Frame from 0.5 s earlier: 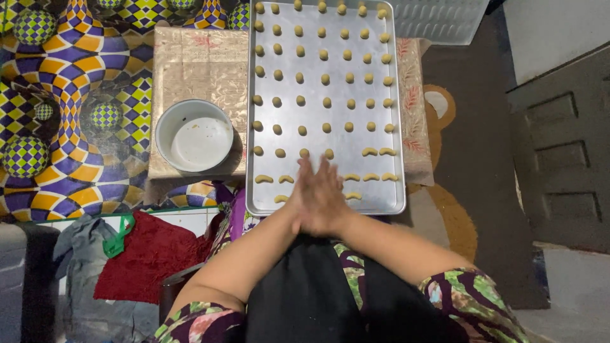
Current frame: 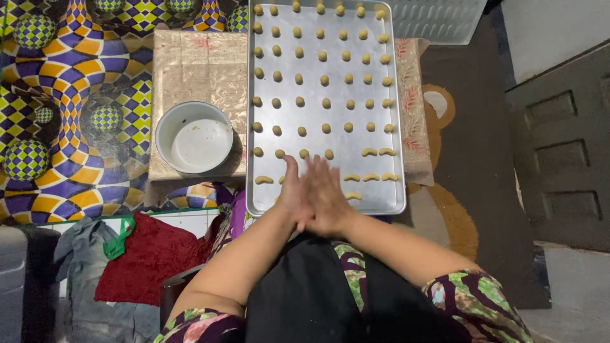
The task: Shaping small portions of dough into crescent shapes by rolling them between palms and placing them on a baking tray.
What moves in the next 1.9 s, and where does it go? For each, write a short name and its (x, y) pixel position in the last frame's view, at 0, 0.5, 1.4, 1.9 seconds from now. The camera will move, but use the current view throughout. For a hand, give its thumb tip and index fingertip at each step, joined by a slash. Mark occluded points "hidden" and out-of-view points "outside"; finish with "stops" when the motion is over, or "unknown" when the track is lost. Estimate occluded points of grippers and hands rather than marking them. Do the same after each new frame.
left hand: (284, 159)/(313, 167) (283, 156)/(331, 158) (289, 152)/(331, 154) (284, 159)/(323, 161)
right hand: (295, 229)/(301, 171) (306, 185)/(326, 142) (299, 205)/(312, 157) (293, 230)/(298, 170)

